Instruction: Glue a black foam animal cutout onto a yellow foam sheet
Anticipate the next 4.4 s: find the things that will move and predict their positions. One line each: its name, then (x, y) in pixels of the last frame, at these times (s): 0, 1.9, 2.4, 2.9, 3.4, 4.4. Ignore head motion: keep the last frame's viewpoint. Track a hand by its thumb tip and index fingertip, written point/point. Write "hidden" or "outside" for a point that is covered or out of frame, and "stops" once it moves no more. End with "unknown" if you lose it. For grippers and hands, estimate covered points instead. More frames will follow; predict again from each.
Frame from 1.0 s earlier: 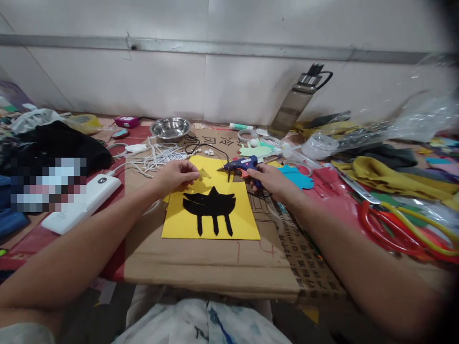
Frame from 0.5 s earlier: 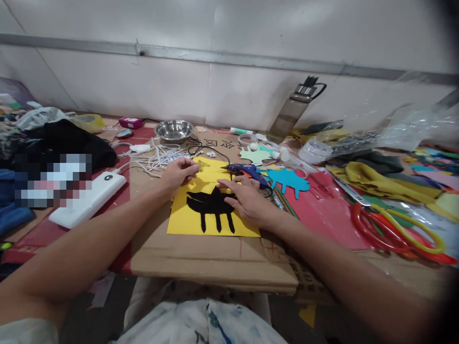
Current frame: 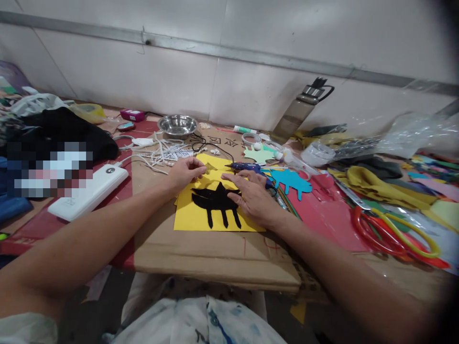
scissors with red and yellow handles: (373, 216) (382, 191) (263, 193) (258, 188) stops
small black and yellow foam piece: (209, 170) (217, 161) (230, 163) (230, 164) stops
left hand: (209, 170)/(203, 170) (214, 159)/(210, 160) (227, 159)/(221, 161) (226, 160)/(224, 164) (227, 159)/(223, 164) (230, 160)/(226, 166)
right hand: (228, 193)/(221, 178) (350, 200)/(354, 176) (253, 200)/(246, 193) (250, 193)/(251, 203) (250, 194)/(255, 205) (252, 195)/(255, 206)

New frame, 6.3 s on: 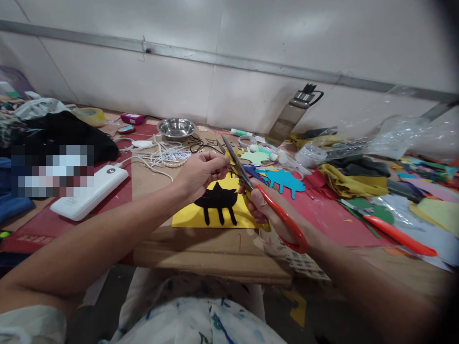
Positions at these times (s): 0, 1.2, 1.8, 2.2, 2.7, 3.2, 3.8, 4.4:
scissors with red and yellow handles: (252, 189) (252, 188) (252, 188) (248, 186) (239, 179) (233, 177) (228, 175) (225, 173)
small black and yellow foam piece: (231, 165) (231, 165) (231, 165) (227, 167) (220, 170) (216, 174) stops
left hand: (231, 159)/(225, 167) (230, 157)/(226, 164) (231, 159)/(226, 165) (227, 161)/(222, 165) (219, 165)/(217, 165) (215, 170)/(209, 167) (212, 171)/(209, 169) (210, 169)/(209, 169)
right hand: (249, 191)/(243, 200) (249, 190)/(242, 198) (248, 189)/(241, 196) (244, 185)/(249, 202) (232, 173)/(234, 191) (226, 169)/(229, 189) (220, 166)/(226, 187) (218, 165)/(226, 185)

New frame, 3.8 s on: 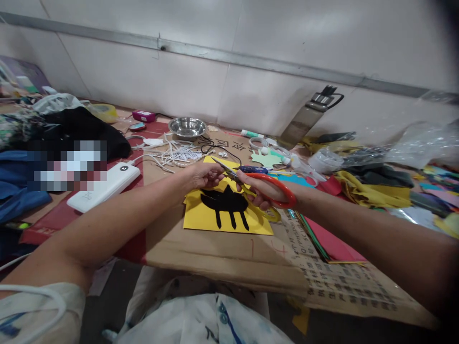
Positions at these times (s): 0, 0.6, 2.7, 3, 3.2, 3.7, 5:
scissors with red and yellow handles: (245, 179) (243, 177) (334, 203) (327, 208) (331, 200) stops
small black and yellow foam piece: (224, 176) (224, 176) (217, 180) (217, 180) (217, 180) (214, 178) (220, 167)
left hand: (223, 172)/(221, 170) (221, 171)/(221, 170) (205, 178)/(203, 177) (203, 177)/(201, 176) (202, 175)/(200, 174) (202, 176)/(200, 174) (203, 170)/(205, 174)
right hand: (234, 169)/(238, 190) (232, 167)/(238, 188) (324, 200)/(330, 202) (311, 191)/(313, 189) (254, 181)/(249, 182) (216, 180)/(211, 182) (221, 167)/(222, 170)

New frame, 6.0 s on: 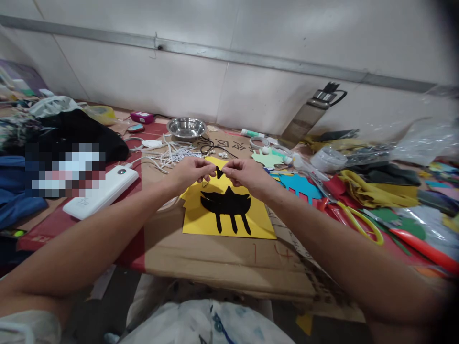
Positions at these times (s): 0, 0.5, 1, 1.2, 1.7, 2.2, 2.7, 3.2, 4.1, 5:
blue hot glue gun: (273, 177) (273, 177) (273, 177) (273, 177) (273, 177) (273, 177) (273, 177) (273, 177) (273, 177) (261, 173)
small black and yellow foam piece: (219, 172) (221, 182) (225, 187) stops
left hand: (217, 168)/(217, 175) (218, 180)/(217, 177) (222, 185)/(220, 183) (221, 187)/(220, 186) stops
right hand: (221, 171)/(224, 173) (230, 172)/(229, 173) (244, 185)/(242, 185) (244, 187)/(242, 188) (237, 197)/(231, 196) (235, 200)/(229, 199) (235, 200)/(229, 197) (235, 201)/(226, 193) (235, 200)/(223, 196) (269, 182)/(268, 183)

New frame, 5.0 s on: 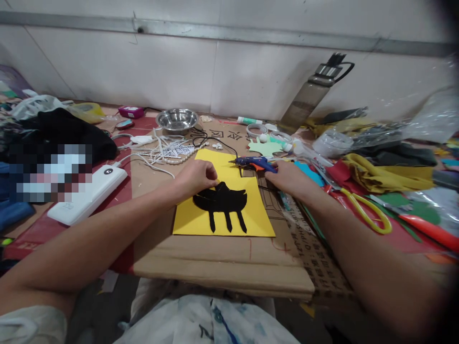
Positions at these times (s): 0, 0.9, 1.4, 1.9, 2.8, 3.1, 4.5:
blue hot glue gun: (257, 163) (259, 154) (248, 168) (245, 169) (243, 170) (241, 173) (240, 175)
right hand: (266, 173)/(265, 174) (263, 169)/(263, 165) (257, 178)/(256, 183) (253, 179)/(247, 177) (253, 179)/(246, 172) (251, 182)/(246, 173) (250, 184)/(243, 174)

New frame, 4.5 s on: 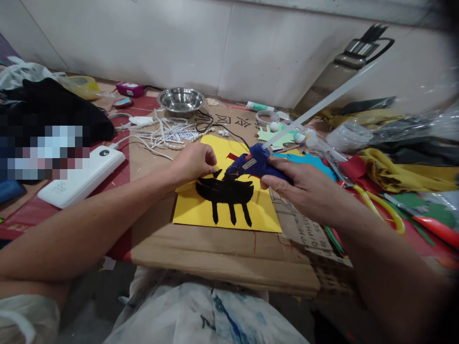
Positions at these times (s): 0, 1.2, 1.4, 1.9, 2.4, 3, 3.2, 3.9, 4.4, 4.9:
blue hot glue gun: (254, 162) (262, 155) (269, 152) (272, 150) (272, 150) (275, 145) (276, 145) (279, 143) stops
left hand: (215, 172)/(214, 169) (216, 171)/(214, 168) (220, 171)/(216, 167) (219, 168)/(218, 165) (219, 171)/(217, 168) (221, 176)/(219, 168) (222, 177)/(218, 169) (220, 176)/(221, 180) (219, 179)/(223, 182) (218, 177)/(224, 176)
right hand: (261, 174)/(252, 163) (269, 167)/(265, 176) (277, 162)/(274, 170) (279, 159)/(277, 164) (277, 160)/(274, 167) (280, 157)/(279, 159) (279, 156)/(278, 158) (283, 154)/(281, 157) (285, 154)/(286, 158) (285, 153)/(283, 155)

